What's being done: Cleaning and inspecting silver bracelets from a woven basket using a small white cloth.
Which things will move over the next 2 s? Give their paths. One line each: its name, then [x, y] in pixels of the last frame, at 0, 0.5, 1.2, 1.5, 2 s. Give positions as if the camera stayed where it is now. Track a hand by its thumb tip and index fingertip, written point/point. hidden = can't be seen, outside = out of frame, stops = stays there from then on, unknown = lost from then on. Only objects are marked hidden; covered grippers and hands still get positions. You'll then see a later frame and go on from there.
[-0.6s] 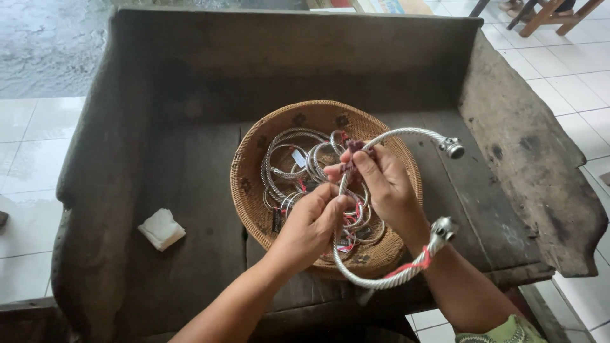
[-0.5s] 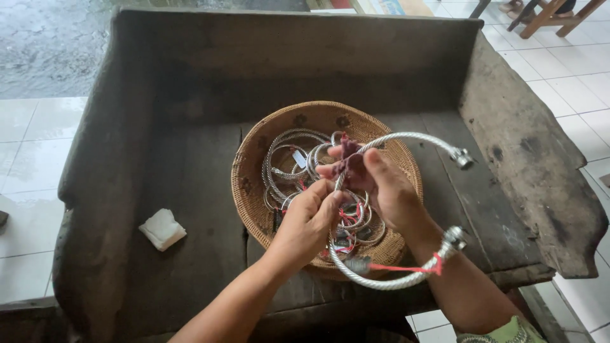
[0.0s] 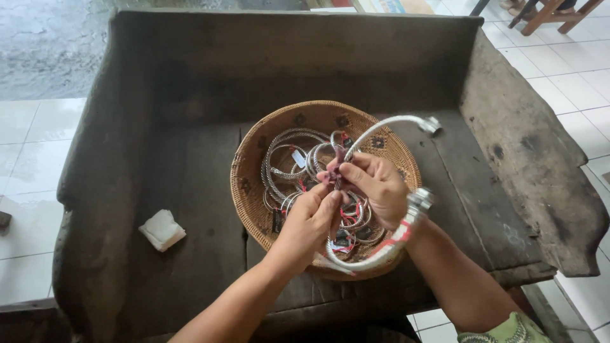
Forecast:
small purple polishing cloth: [337, 170] [412, 134] [341, 159] [367, 141] [349, 155]
left hand: [336, 191]/[349, 203] [347, 204]/[360, 214] [342, 204]/[354, 209] [339, 196]/[350, 191] [338, 197]/[354, 199]
right hand: [340, 162]/[326, 164] [417, 137]/[416, 123] [341, 157]/[324, 166] [370, 143]/[346, 146] [354, 159]/[343, 160]

